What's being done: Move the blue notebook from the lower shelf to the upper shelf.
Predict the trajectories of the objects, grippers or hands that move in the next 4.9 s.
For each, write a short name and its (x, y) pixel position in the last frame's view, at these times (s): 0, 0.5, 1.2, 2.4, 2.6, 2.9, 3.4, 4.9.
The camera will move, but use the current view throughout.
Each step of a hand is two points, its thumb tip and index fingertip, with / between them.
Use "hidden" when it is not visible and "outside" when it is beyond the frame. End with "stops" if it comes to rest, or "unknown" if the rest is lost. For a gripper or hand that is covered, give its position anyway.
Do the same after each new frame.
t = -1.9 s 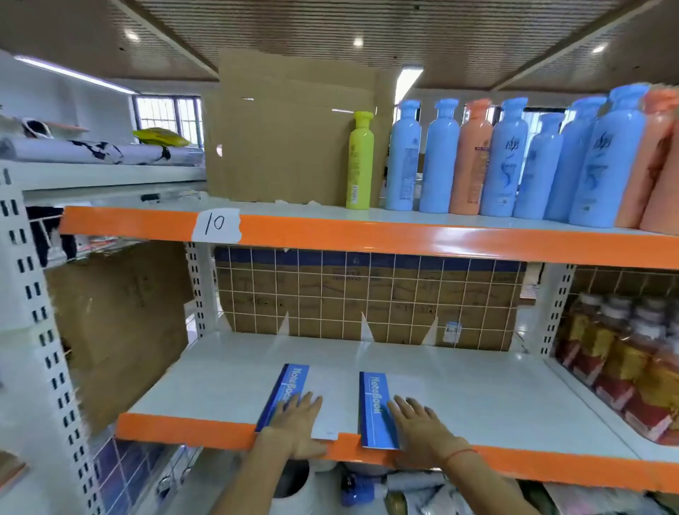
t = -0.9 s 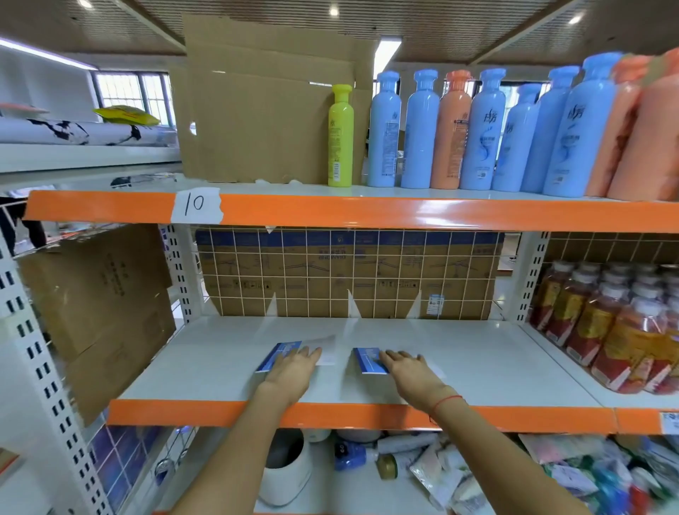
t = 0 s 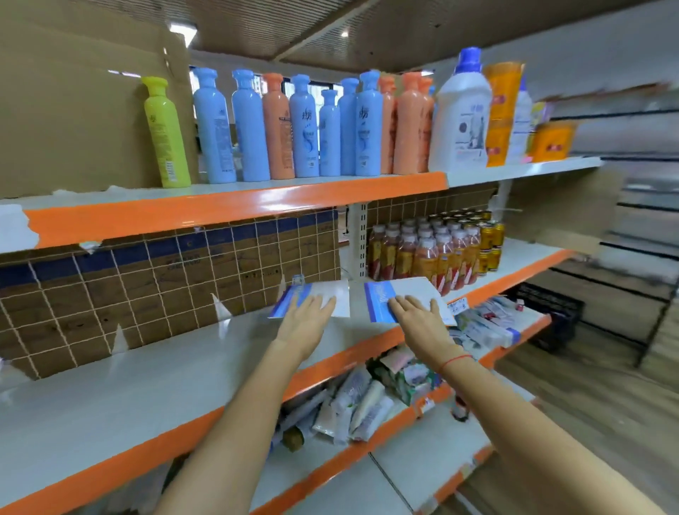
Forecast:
blue and white NoteBook: (312, 299) (484, 302) outside hidden hidden hidden hidden hidden
blue and white NoteBook: (406, 301) (616, 327) outside hidden hidden hidden hidden hidden
left hand: (311, 315)/(332, 288) (475, 319)/(515, 295) outside unknown
right hand: (414, 320)/(390, 295) (617, 356)/(596, 315) outside unknown

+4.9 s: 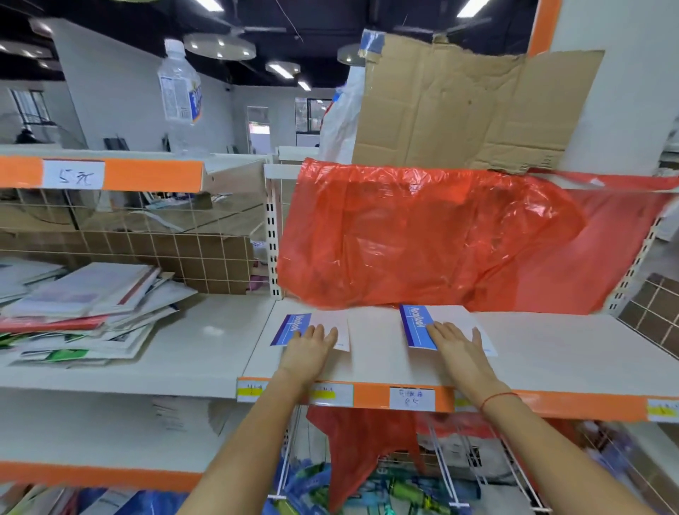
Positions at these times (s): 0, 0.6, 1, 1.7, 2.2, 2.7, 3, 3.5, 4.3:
blue and white NoteBook: (313, 329) (318, 341) (315, 340) (298, 369) hidden hidden hidden hidden hidden
blue and white NoteBook: (445, 328) (423, 323) (386, 328) (324, 341) stops
left hand: (313, 344)/(332, 318) (333, 373)/(326, 361) (324, 361)/(321, 349) (247, 327)/(246, 330) (252, 325)/(254, 318) (258, 329)/(261, 324) (275, 348)/(270, 346) (290, 373)/(285, 359) (282, 368)/(273, 361)
right hand: (456, 350)/(429, 317) (436, 336)/(411, 310) (398, 337)/(373, 317) (307, 364)/(306, 341) (303, 371)/(307, 354) (300, 370)/(307, 356) (298, 372)/(304, 348) (329, 370)/(336, 340) (326, 369)/(338, 340)

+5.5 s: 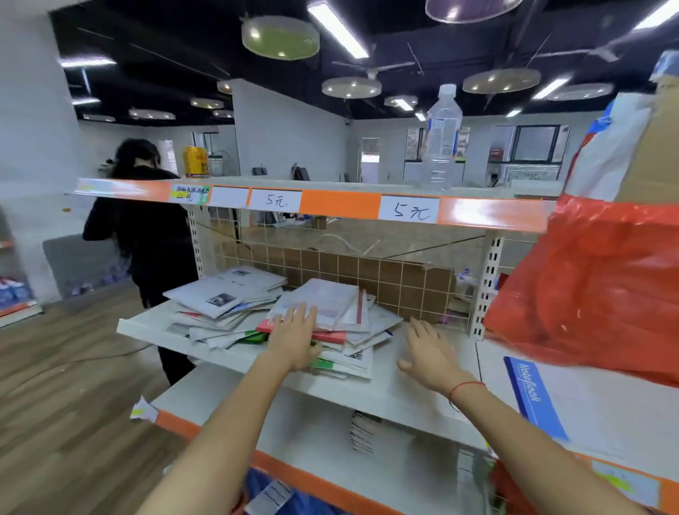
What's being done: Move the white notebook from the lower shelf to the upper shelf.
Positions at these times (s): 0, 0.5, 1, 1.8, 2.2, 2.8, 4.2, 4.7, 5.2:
white Time Memory notebook: (226, 290) (226, 290) (237, 291) (240, 303) (241, 304) (279, 262) outside outside outside
purple sunset cover notebook: (318, 302) (318, 302) (320, 301) (320, 312) (330, 320) (401, 319) outside outside outside
left hand: (322, 339)/(314, 300) (231, 328)/(233, 286) (208, 311)/(217, 284) (220, 328)/(234, 296) (236, 322)/(241, 303) (247, 279)/(258, 258) outside outside outside
right hand: (398, 353)/(405, 320) (295, 324)/(313, 289) (301, 318)/(311, 306) (310, 345)/(310, 314) (338, 382)/(322, 334) (424, 362)/(400, 325) outside outside outside

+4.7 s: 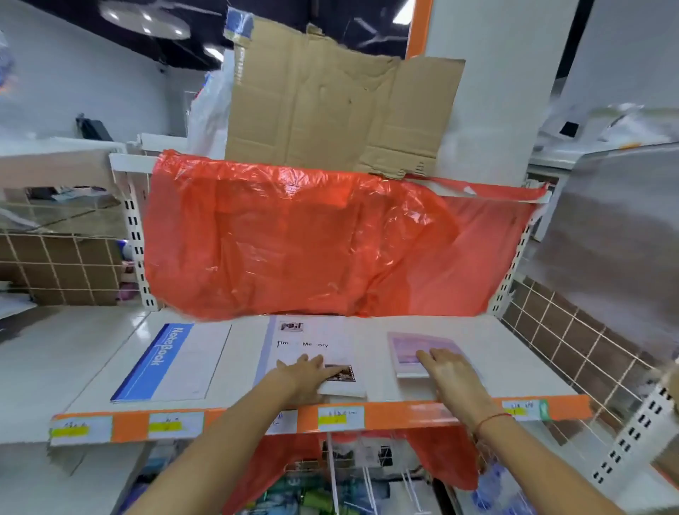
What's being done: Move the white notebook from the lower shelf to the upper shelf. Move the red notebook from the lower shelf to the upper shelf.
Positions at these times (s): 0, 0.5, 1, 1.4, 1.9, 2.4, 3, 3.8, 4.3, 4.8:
purple sunset cover notebook: (430, 356) (415, 353) (417, 353) (417, 353) (420, 354) (420, 354) hidden hidden hidden hidden
left hand: (330, 396)/(344, 363) (349, 397)/(333, 362) (334, 398)/(327, 359) (334, 397)/(326, 360) (312, 354)/(306, 331) (137, 373)/(130, 351) outside outside outside outside
right hand: (465, 411)/(434, 374) (422, 384)/(401, 353) (420, 385)/(404, 354) (421, 387)/(404, 356) (384, 357)/(384, 328) (246, 364)/(236, 333) outside outside outside outside

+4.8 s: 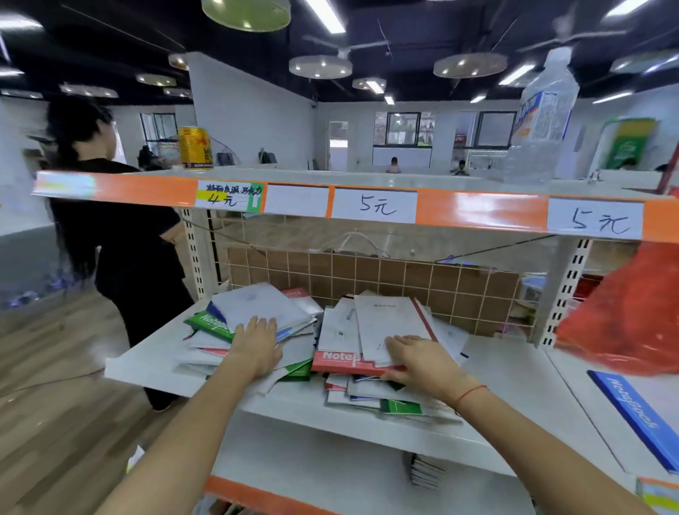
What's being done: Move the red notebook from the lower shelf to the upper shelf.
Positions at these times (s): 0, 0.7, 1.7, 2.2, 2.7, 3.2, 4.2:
red and white NoteBook: (393, 327) (396, 328) (414, 306) (410, 312) (397, 327) (400, 332) (646, 418)
lavender-blue cloud cover notebook: (258, 308) (259, 308) (246, 294) (216, 292) (207, 333) (206, 334) (428, 318)
left hand: (282, 340)/(273, 317) (273, 328)/(269, 318) (273, 307)/(271, 288) (219, 321)/(222, 309) (221, 355)/(228, 330) (214, 364)/(218, 328) (385, 383)/(421, 333)
right hand: (378, 371)/(389, 348) (384, 358)/(384, 341) (424, 320)/(409, 285) (429, 320)/(424, 321) (405, 353)/(414, 352) (402, 362)/(399, 331) outside

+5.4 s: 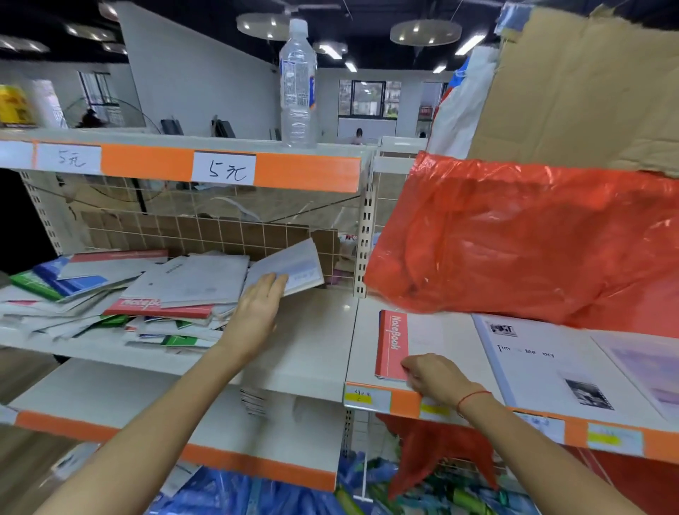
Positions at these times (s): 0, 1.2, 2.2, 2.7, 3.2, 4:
lavender-blue cloud cover notebook: (284, 271) (486, 319) outside outside stops
left hand: (250, 325)/(273, 284) (453, 336)/(484, 325) (530, 334)/(515, 317) (533, 330)/(521, 315) (522, 325)/(511, 312) (520, 332)/(524, 312)
right hand: (411, 374)/(409, 374) (519, 333)/(532, 360) outside outside/(658, 376) outside/(672, 382) outside/(670, 381)

